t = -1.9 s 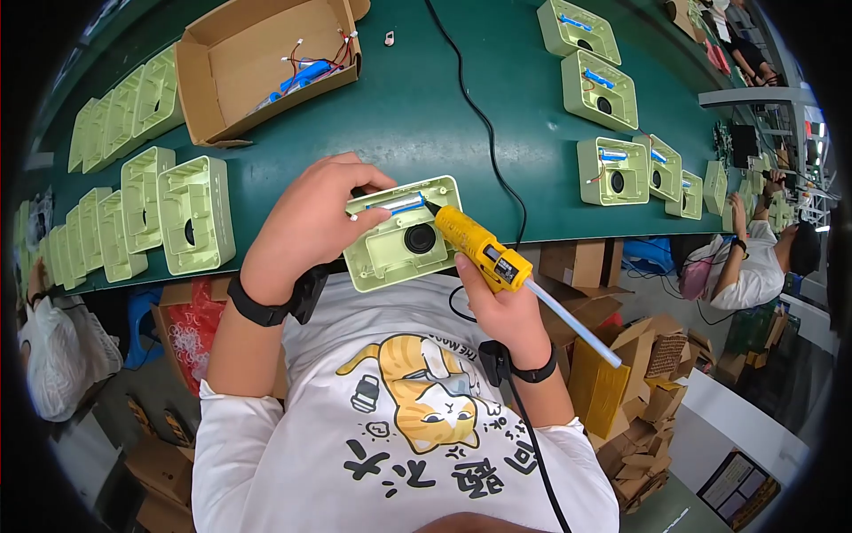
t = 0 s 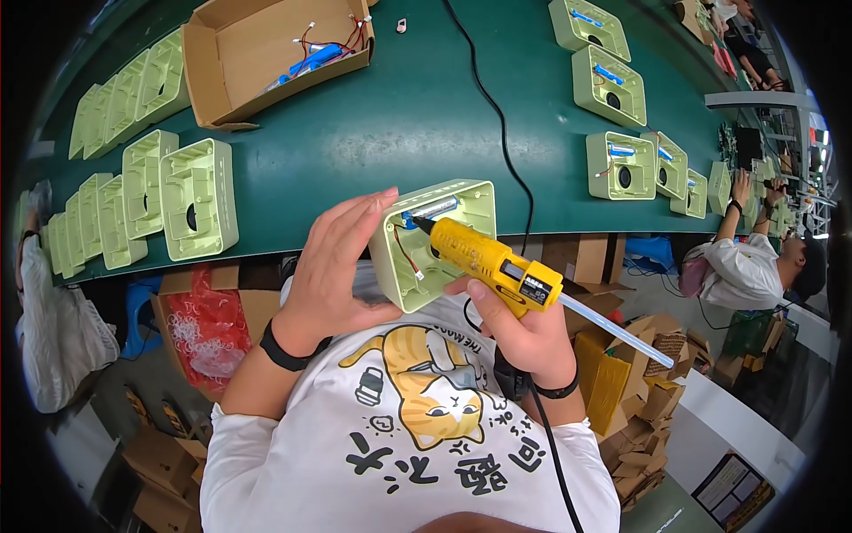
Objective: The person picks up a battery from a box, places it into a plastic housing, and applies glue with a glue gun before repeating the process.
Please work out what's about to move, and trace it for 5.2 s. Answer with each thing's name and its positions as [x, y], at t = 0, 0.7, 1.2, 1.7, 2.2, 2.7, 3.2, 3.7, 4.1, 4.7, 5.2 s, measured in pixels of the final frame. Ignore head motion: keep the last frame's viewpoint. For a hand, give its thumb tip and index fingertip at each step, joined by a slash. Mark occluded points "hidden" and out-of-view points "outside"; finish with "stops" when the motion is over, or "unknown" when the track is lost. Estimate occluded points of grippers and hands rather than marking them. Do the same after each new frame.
yellow hot glue gun: [495, 265] [495, 259] [501, 264] [504, 263] [526, 260] [555, 266] [586, 196] [562, 159] [561, 155] [559, 153] [558, 163]
light green plastic housing: [434, 243] [435, 244] [436, 246] [436, 246] [425, 205] [576, 74] [617, 89] stops
light green plastic housing: [146, 183] [146, 183] [146, 183] [146, 183] [146, 183] [146, 183] [146, 183] [136, 179] [136, 185] [260, 271] [393, 205]
light green plastic housing: [198, 199] [198, 199] [198, 199] [198, 199] [198, 199] [198, 199] [198, 199] [196, 201] [197, 202] [293, 169] [393, 108]
right hand: [466, 289]/[462, 253] [470, 285]/[465, 263] [477, 291]/[470, 257] [475, 290]/[471, 260] [514, 288]/[484, 276] [547, 292]/[518, 291] [578, 215]/[555, 213] [554, 171]/[535, 166] [554, 169]/[536, 165] [554, 170]/[534, 163] [553, 184]/[533, 180]

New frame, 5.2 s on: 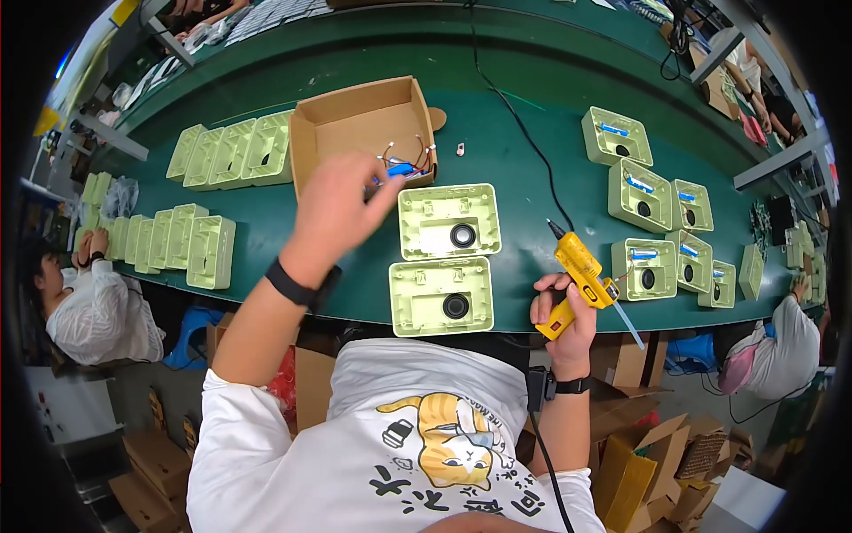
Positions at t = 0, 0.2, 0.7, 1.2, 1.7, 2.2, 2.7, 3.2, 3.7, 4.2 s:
yellow hot glue gun: [580, 269] [554, 287] [469, 277] [488, 281] [500, 314] [505, 319] [512, 318] [512, 324] stops
blue battery with wire lead: hidden [389, 172] [387, 182] [365, 228] [368, 212] [420, 282] [438, 276] stops
left hand: [410, 198]/[388, 190] [401, 185]/[378, 172] [410, 187]/[383, 164] [395, 224]/[372, 215] [392, 218]/[379, 207] [430, 292]/[420, 284] [443, 287]/[435, 281] [435, 300]/[433, 290] [417, 288]/[420, 280] [421, 330]/[428, 283]
right hand: [575, 287]/[559, 284] [541, 302]/[526, 300] [454, 299]/[456, 304] [474, 300]/[470, 303] [486, 330]/[489, 327] [492, 333]/[496, 332] [494, 334]/[496, 332] [493, 342]/[491, 336] [489, 343]/[491, 342] [486, 339]/[491, 336]

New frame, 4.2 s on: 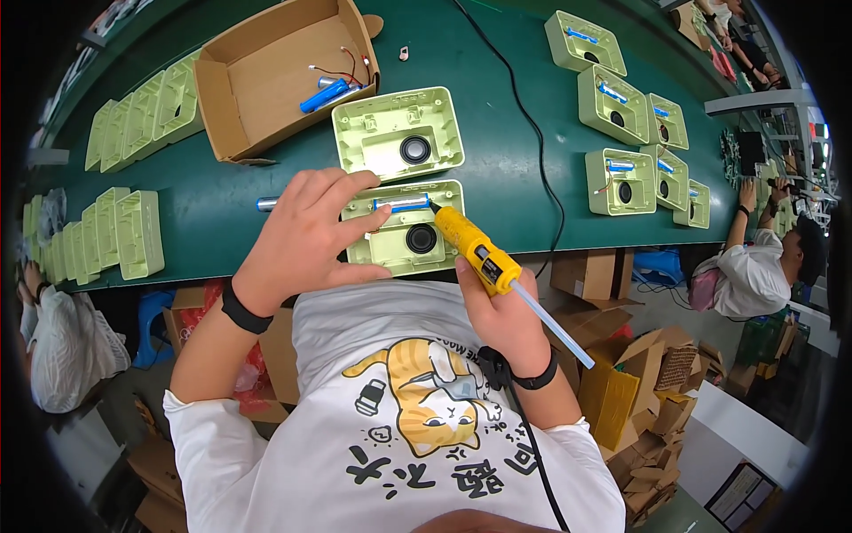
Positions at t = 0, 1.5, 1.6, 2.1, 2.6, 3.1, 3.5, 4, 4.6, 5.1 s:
yellow hot glue gun: [477, 248] [485, 290] [484, 293] [490, 289] [491, 292] [494, 291] [577, 296] [586, 279] [490, 235] [431, 201]
light green plastic housing: [403, 229] [437, 259] [438, 260] [437, 264] [435, 260] [434, 256] [525, 108] [609, 113] stops
light green plastic housing: [398, 135] [398, 135] [398, 135] [398, 135] [398, 135] [398, 135] [398, 135] [422, 130] [406, 223] [406, 223]
blue battery with wire lead: [401, 204] [431, 231] [432, 232] [430, 235] [428, 232] [426, 229] [510, 90] [608, 102] stops
blue battery with wire lead: [269, 204] [269, 204] [269, 204] [269, 204] [269, 204] [269, 204] [269, 204] [269, 204] [303, 200] [288, 214]
left hand: [380, 269]/[381, 213] [417, 317]/[391, 254] stops
right hand: [456, 270]/[461, 265] [463, 311]/[461, 296] [461, 317]/[460, 305] [465, 311]/[463, 294] [461, 314]/[459, 295] [486, 311]/[471, 284] [576, 325]/[547, 323] [578, 303]/[556, 300] [468, 261]/[462, 240] [425, 231]/[431, 218]

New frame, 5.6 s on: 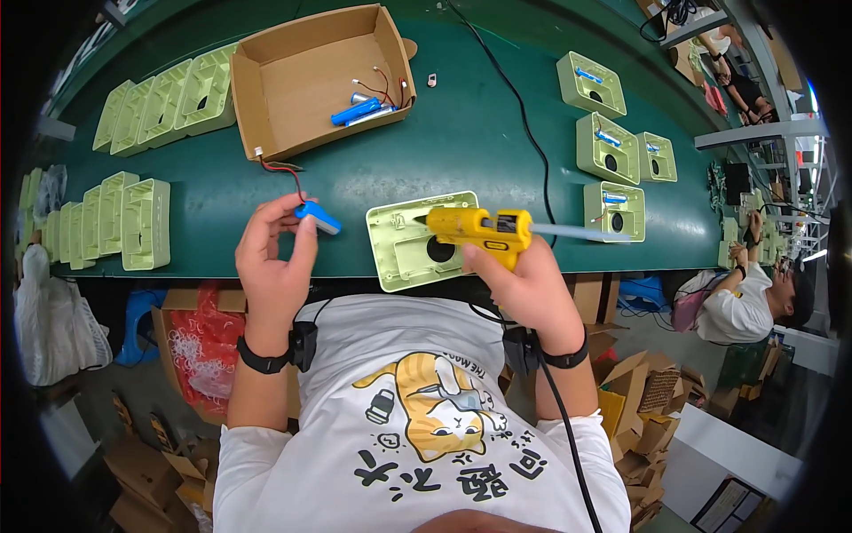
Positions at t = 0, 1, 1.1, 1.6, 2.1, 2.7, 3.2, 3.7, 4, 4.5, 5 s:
yellow hot glue gun: [479, 229] [490, 256] [494, 259] [495, 253] [496, 258] [491, 257] [500, 262] [506, 271] [497, 288] [499, 299] [502, 293]
light green plastic housing: [423, 241] [423, 241] [423, 241] [423, 241] [423, 241] [426, 241] [429, 243] [432, 248] [450, 263] stops
blue battery with wire lead: [318, 217] [420, 220] [420, 219] [426, 220] [429, 218] [429, 217] [431, 218] [431, 221] [451, 235] [460, 238] [460, 237]
left hand: [310, 221]/[304, 202] [403, 242]/[404, 234] [403, 241]/[404, 233] [407, 239]/[405, 233] [398, 234]/[396, 230] [398, 241]/[397, 224] [398, 297]/[411, 236] [402, 291]/[410, 242] [419, 305]/[428, 271] [425, 307]/[440, 282] [426, 307]/[438, 281]
right hand: [465, 256]/[465, 246] [478, 273]/[486, 269] [480, 273]/[486, 268] [478, 268]/[482, 254] [479, 271]/[485, 263] [472, 270]/[478, 263] [481, 274]/[482, 266] [489, 286]/[493, 275] [479, 304]/[484, 298] [474, 314]/[477, 304] [477, 310]/[478, 296]

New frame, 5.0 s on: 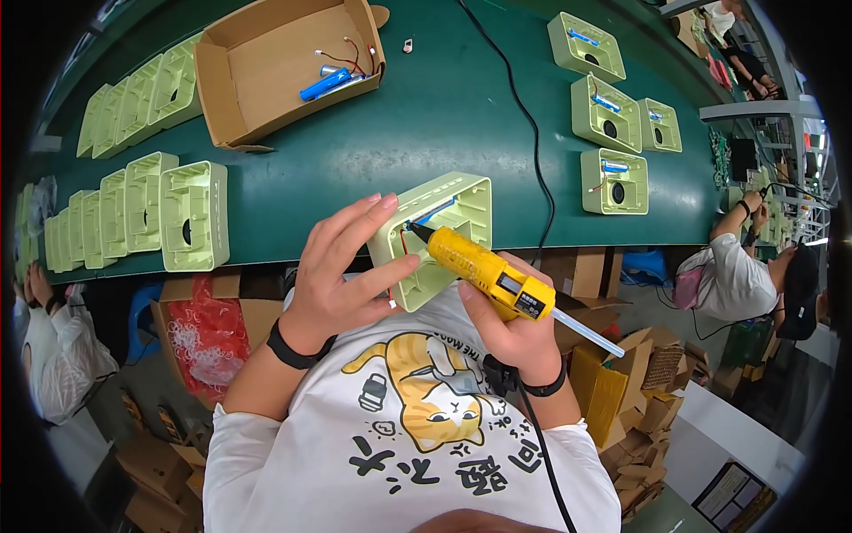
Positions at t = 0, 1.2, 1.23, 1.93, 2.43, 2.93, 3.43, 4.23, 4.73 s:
yellow hot glue gun: [490, 270] [551, 280] [551, 282] [583, 243] [549, 171] [545, 170] [541, 176] [435, 201] [494, 221]
light green plastic housing: [431, 240] [509, 117] [518, 110] [622, 112] stops
light green plastic housing: [194, 216] [194, 216] [194, 216] [194, 216] [201, 214] [321, 179] [401, 130] stops
light green plastic housing: [146, 201] [146, 201] [146, 201] [146, 201] [138, 202] [280, 284] [414, 219] stops
blue battery with wire lead: [433, 212] [504, 95] [513, 89] [621, 100] stops
blue battery with wire lead: [325, 84] [325, 84] [325, 84] [325, 84] [325, 84] [325, 84] [341, 77] [277, 55] [307, 153]
blue battery with wire lead: hidden hidden hidden hidden hidden hidden hidden [254, 130] [280, 201]
left hand: [409, 287]/[417, 260] [483, 163]/[475, 100] [505, 147]/[496, 85] [237, 177]/[248, 162] [163, 234]/[173, 221] [281, 229]/[280, 221] [331, 69]/[324, 60] [273, 79]/[257, 64] [308, 169]/[298, 151]
right hand: [463, 289]/[463, 274] [538, 296]/[522, 268] [540, 299]/[523, 271] [575, 256]/[555, 252] [542, 181]/[524, 181] [537, 182]/[517, 181] [529, 193]/[511, 192] [424, 225]/[422, 217] [475, 239]/[466, 228]

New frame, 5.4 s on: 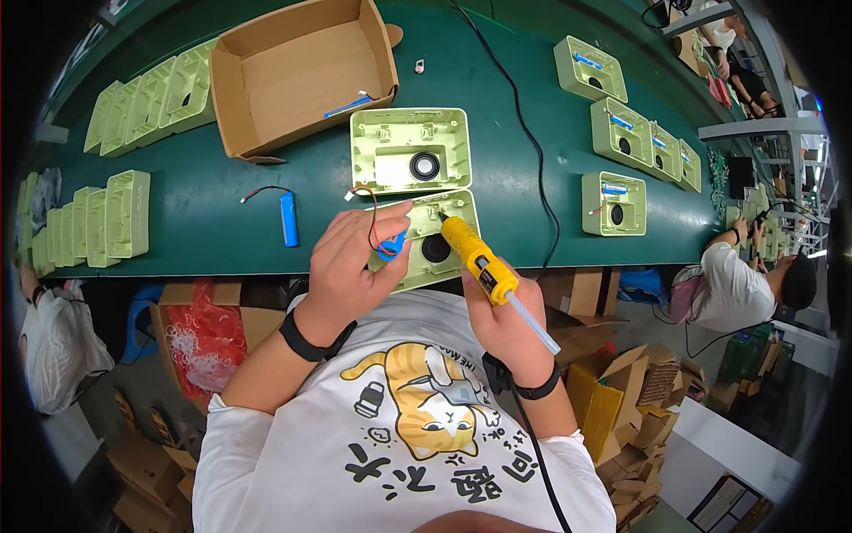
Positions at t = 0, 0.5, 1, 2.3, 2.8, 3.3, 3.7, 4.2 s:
yellow hot glue gun: [478, 259] [501, 262] [502, 255] [499, 264] [499, 268] [507, 263] [495, 285] [486, 294]
light green plastic housing: [427, 239] [427, 239] [427, 239] [438, 245] [433, 243] [431, 244] [440, 255] [451, 267]
blue battery with wire lead: [389, 248] [408, 245] [429, 224] [423, 220] [420, 223] [423, 222] [427, 227] [443, 237]
left hand: [406, 242]/[401, 224] [414, 246]/[414, 230] [421, 241]/[412, 229] [402, 281]/[409, 235] [395, 292]/[412, 233] [399, 286]/[409, 233] [403, 296]/[395, 253] [417, 301]/[419, 272]
right hand: [467, 278]/[472, 275] [481, 276]/[478, 274] [484, 271]/[479, 260] [476, 278]/[470, 261] [476, 280]/[474, 273] [484, 279]/[480, 268] [477, 304]/[472, 286] [457, 320]/[456, 306]

